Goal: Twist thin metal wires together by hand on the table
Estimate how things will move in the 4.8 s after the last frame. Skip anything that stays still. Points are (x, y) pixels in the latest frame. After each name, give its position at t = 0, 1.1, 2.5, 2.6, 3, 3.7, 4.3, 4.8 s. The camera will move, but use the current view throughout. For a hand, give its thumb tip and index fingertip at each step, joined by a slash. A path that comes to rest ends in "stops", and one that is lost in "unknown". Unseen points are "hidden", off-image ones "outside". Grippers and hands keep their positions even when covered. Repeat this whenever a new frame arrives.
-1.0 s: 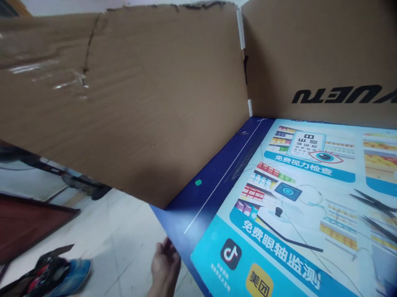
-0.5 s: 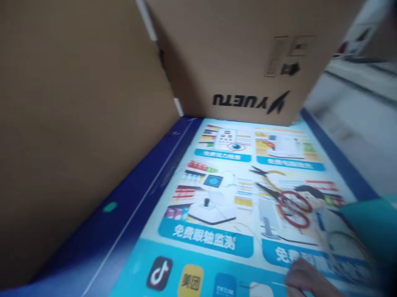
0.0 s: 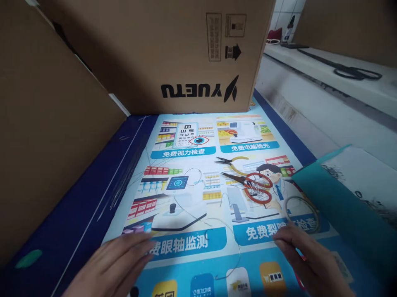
thin straight metal wires: (287, 238) (383, 231) (250, 220) (255, 208) (241, 211) (238, 207) (255, 207) (259, 205)
right hand: (281, 244)/(276, 242) (347, 227)/(343, 224) (246, 224)/(243, 225) (248, 212)/(243, 214) (238, 216)/(234, 220) (235, 209)/(232, 214) (253, 207)/(247, 208) (254, 204)/(250, 210)

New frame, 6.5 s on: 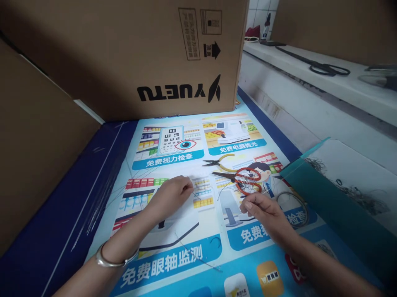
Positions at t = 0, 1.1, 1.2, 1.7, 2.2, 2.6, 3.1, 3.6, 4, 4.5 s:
thin straight metal wires: (252, 203) (252, 209) (248, 218) (242, 245) (244, 217) (232, 225) (209, 238) (214, 247) (250, 220) (259, 206)
long bent wire piece: (195, 256) (195, 256) (195, 256) (195, 256) (195, 256) (186, 260) (165, 212) (173, 205) stops
left hand: (192, 187)/(193, 193) (217, 237)/(218, 244) (218, 234)/(215, 241) (245, 190)/(246, 195) (190, 231)/(195, 227) (177, 253)/(185, 258) (152, 221)/(155, 227) (159, 227)/(164, 207) outside/(210, 231) (243, 244)/(246, 212)
right hand: (247, 203)/(245, 209) (246, 210)/(245, 216) (244, 218)/(243, 224) (237, 245)/(234, 250) (242, 218)/(237, 221) (232, 229)/(227, 230) (206, 243)/(198, 246) (213, 251)/(203, 252) (242, 224)/(236, 226) (252, 211)/(248, 214)

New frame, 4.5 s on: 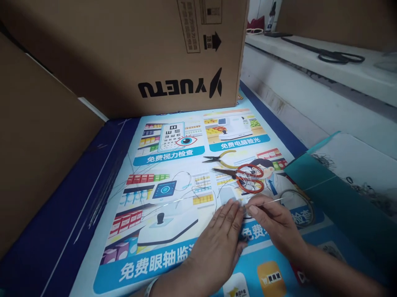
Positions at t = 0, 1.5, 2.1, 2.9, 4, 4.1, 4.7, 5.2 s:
thin straight metal wires: (261, 204) (219, 232) (213, 242) (211, 244) stops
left hand: (244, 243)/(247, 210) (184, 195)/(205, 196) stops
right hand: (253, 208)/(249, 211) (214, 232)/(215, 241) (211, 240)/(211, 248) (208, 243)/(208, 248) stops

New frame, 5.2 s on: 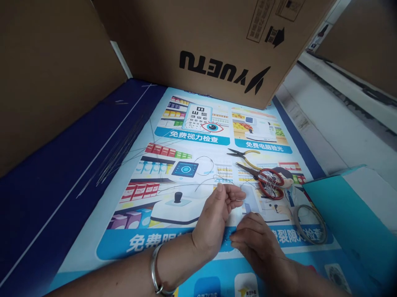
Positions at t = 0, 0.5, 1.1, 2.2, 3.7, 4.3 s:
thin straight metal wires: (236, 239) (236, 239) (265, 218) stops
left hand: (221, 183)/(239, 190) (219, 182)/(238, 189) (258, 220)/(257, 218) (255, 221)/(260, 230) (258, 219)/(263, 224) (256, 218)/(261, 224)
right hand: (234, 240)/(233, 245) (235, 237)/(234, 245) (271, 218)/(269, 222) (273, 220)/(272, 232) (273, 222)/(264, 224) (276, 225)/(266, 221)

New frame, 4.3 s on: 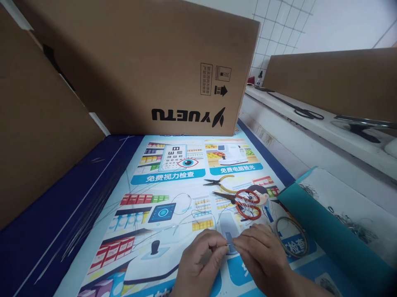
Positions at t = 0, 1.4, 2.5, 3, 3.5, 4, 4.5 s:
thin straight metal wires: (231, 244) (236, 251) (234, 250) (237, 250) (237, 250) stops
left hand: (224, 246)/(228, 251) (232, 255)/(232, 258) (232, 253)/(230, 255) (229, 253)/(230, 254) (231, 255)/(232, 254) (232, 255)/(230, 254) (230, 254)/(230, 257)
right hand: (244, 247)/(234, 246) (252, 255)/(242, 257) (247, 251)/(237, 255) (252, 255)/(240, 256) (250, 255)/(240, 254) (251, 254)/(241, 256) (253, 256)/(241, 256)

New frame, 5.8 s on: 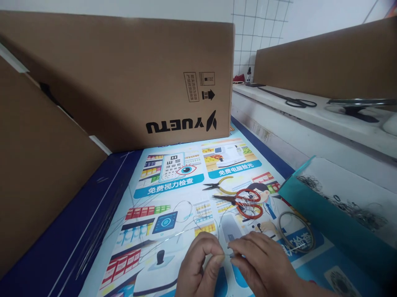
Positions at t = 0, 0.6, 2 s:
left hand: (220, 255)/(222, 261) (221, 251)/(223, 258) (222, 244)/(222, 251)
right hand: (238, 252)/(229, 250) (246, 251)/(235, 256) (238, 250)/(233, 260)

